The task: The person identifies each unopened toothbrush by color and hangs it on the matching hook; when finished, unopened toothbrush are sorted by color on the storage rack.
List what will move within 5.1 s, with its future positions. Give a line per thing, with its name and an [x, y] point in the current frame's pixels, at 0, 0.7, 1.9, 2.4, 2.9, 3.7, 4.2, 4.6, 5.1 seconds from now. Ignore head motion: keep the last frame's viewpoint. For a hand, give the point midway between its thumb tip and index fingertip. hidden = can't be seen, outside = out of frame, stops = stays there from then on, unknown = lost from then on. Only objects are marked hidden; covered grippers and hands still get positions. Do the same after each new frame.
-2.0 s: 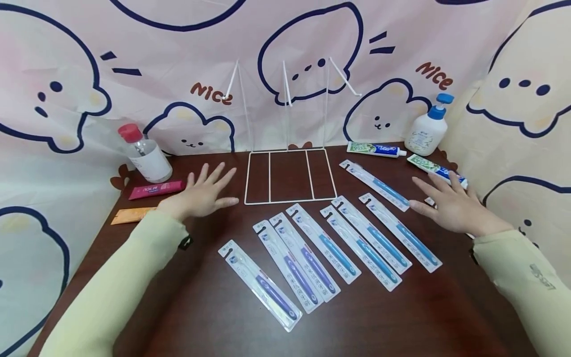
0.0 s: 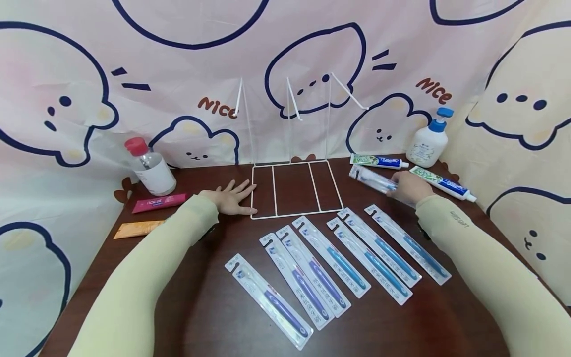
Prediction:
packaged blue toothbrush: [382, 184] [383, 162] [347, 134] [338, 119] [335, 113] stops
packaged blue toothbrush: [407, 243] [407, 243] [407, 243] [407, 243] [407, 243] [407, 243] [403, 242] [402, 242] [417, 225]
right hand: [383, 190] [375, 166] [338, 130] [328, 115] [326, 111] [373, 204] [391, 232] [390, 230] [402, 218]

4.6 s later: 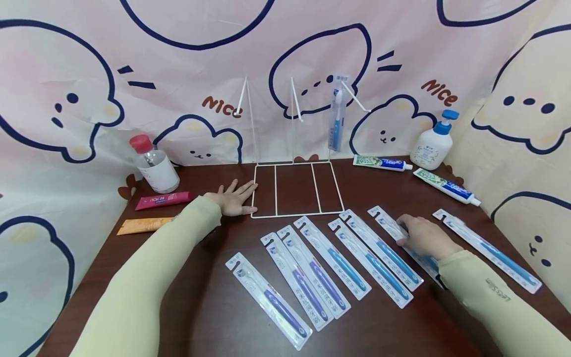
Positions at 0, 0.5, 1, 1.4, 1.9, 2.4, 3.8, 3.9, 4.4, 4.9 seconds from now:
packaged blue toothbrush: [404, 245] [420, 227] [385, 178] [370, 155] [362, 149] [350, 135] [340, 122] stops
right hand: [392, 232] [405, 221] [378, 172] [362, 148] [354, 139] [341, 127] [363, 211] [365, 224] [368, 236] [366, 229]

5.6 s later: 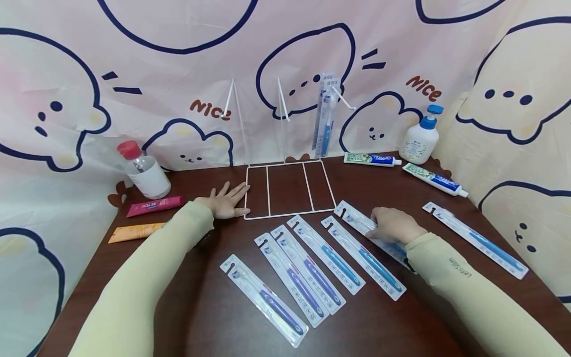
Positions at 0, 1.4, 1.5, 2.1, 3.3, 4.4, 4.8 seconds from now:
packaged blue toothbrush: [374, 234] [347, 140] [346, 140] [337, 132] [331, 126] stops
right hand: [365, 229] [339, 140] [339, 139] [328, 129] [336, 206] [354, 239] [354, 239]

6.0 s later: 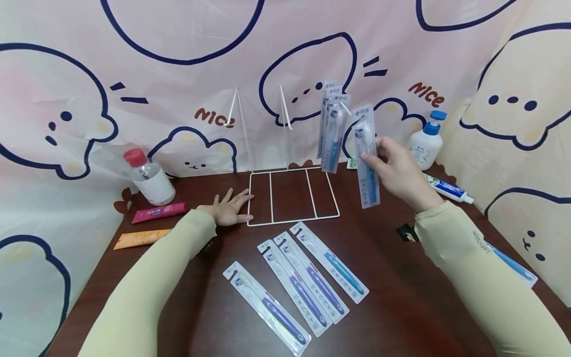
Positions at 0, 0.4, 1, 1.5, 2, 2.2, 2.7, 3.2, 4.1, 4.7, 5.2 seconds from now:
packaged blue toothbrush: [367, 157] [361, 155] [342, 141] [341, 139] stops
packaged blue toothbrush: [507, 262] [507, 262] [507, 262] [507, 262] [507, 262] [507, 262] [473, 241] [473, 241] [380, 160] [355, 155] [345, 145]
right hand: [358, 152] [351, 149] [334, 138] [332, 138] [365, 170] [396, 191] [453, 232] [455, 235] [365, 154] [342, 145] [332, 144]

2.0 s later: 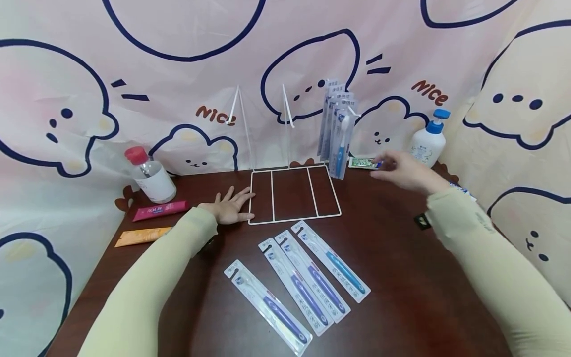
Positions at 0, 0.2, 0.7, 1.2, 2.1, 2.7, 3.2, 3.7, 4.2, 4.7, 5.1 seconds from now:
packaged blue toothbrush: [495, 253] [495, 253] [478, 241] [478, 242] [390, 159] [361, 154] [350, 143] [349, 146] stops
packaged blue toothbrush: [330, 260] [330, 260] [330, 260] [330, 260] [330, 260] [330, 260] [330, 260] [330, 260] [331, 261] [336, 252] [344, 252]
right hand: [367, 169] [399, 190] [455, 232] [457, 235] [368, 152] [344, 143] [334, 143] [340, 172] [318, 244] [328, 248] [338, 249]

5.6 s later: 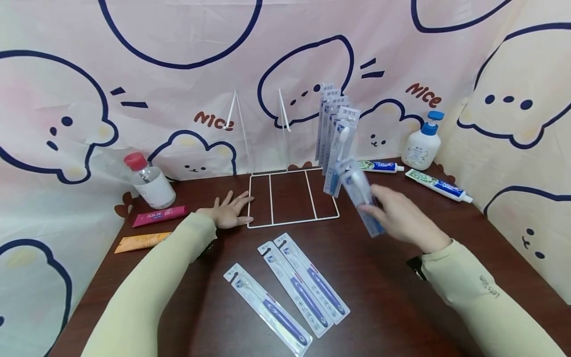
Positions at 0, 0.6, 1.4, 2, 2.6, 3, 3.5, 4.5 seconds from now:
packaged blue toothbrush: [360, 196] [357, 159] [349, 154] [344, 149] stops
packaged purple toothbrush: [312, 278] [312, 278] [312, 278] [312, 278] [311, 277] [326, 267] [334, 258] [294, 164]
right hand: [355, 204] [346, 160] [339, 160] [335, 194] [298, 258] [315, 254] [327, 254] [286, 172]

